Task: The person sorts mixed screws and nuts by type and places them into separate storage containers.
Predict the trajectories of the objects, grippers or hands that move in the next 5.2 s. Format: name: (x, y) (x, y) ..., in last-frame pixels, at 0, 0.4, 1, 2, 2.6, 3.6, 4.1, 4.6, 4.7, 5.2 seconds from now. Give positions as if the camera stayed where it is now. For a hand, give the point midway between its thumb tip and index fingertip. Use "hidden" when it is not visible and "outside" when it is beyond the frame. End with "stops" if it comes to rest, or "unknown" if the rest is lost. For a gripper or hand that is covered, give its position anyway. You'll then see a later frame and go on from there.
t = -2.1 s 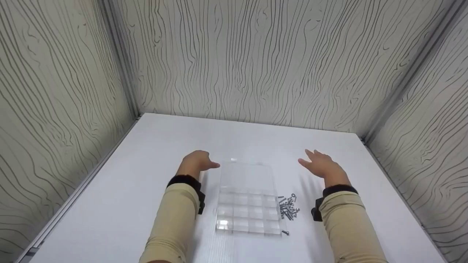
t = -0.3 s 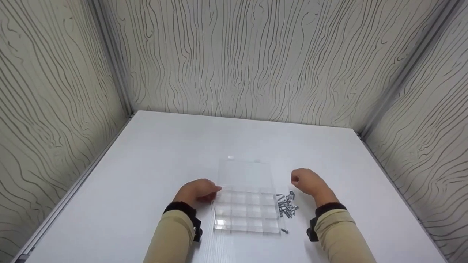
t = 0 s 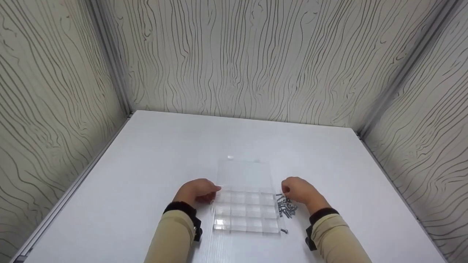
long silver screw: (279, 194) (279, 195) (281, 187) (266, 194) hidden hidden hidden hidden hidden hidden
long silver screw: (280, 198) hidden hidden hidden hidden (279, 195) (279, 183) (270, 188) (269, 188) (266, 197)
right hand: (290, 200) (287, 203) (289, 194) (275, 200) (281, 193) (285, 201) (288, 190) (279, 196) stops

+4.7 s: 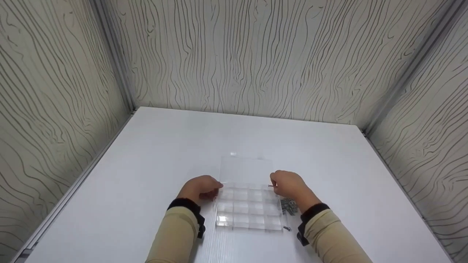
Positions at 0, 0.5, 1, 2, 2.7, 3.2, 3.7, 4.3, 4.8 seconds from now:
long silver screw: hidden hidden hidden (284, 198) (275, 187) (271, 192) hidden hidden hidden
right hand: (282, 194) (279, 195) (289, 199) (292, 205) (284, 195) (279, 198) (287, 196) (292, 209) (294, 204)

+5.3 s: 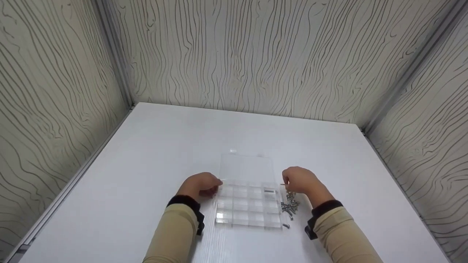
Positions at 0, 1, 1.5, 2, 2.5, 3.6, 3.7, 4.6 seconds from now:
long silver screw: (284, 184) (269, 191) hidden hidden hidden hidden hidden hidden
right hand: (293, 193) (281, 194) (288, 197) (285, 201) (285, 200) (286, 199) (287, 199) (286, 195)

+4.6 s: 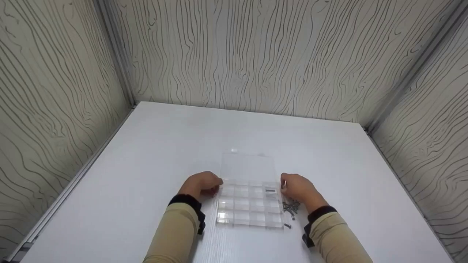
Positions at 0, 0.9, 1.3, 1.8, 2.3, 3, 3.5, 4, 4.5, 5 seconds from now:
short silver screw: (284, 186) (262, 185) (257, 192) stops
long silver screw: hidden hidden hidden hidden hidden (284, 202) (286, 186) (273, 188) (270, 190) hidden
right hand: (288, 194) (267, 192) (265, 193) (279, 191) (293, 204) (293, 208) (295, 194) (283, 194) (280, 196) (290, 195)

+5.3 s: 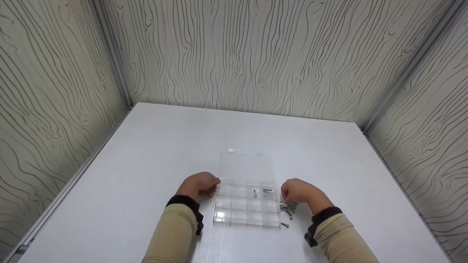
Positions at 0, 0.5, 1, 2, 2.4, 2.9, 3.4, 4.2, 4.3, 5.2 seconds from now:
long silver screw: hidden (283, 205) (283, 200) (270, 187) (267, 188) (267, 188) (267, 188) (267, 188) (267, 188) hidden
short silver screw: hidden hidden hidden hidden hidden hidden hidden (284, 203) (284, 200) (262, 183)
right hand: (292, 207) (291, 211) (294, 206) (280, 192) (278, 193) (289, 198) (296, 215) (294, 211) (295, 208) (269, 191)

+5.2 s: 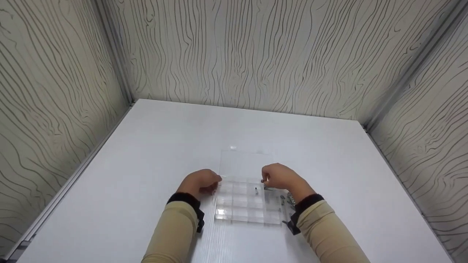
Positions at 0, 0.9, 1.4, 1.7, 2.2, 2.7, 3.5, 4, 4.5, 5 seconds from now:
short silver screw: (263, 180) (251, 187) stops
short silver screw: (285, 222) (285, 222) (285, 222) (285, 222) (285, 220) (286, 208) (262, 182) (257, 183) stops
right hand: (271, 189) (278, 192) (295, 215) (294, 224) (294, 225) (297, 213) (271, 191) (267, 189) (285, 189) (299, 203)

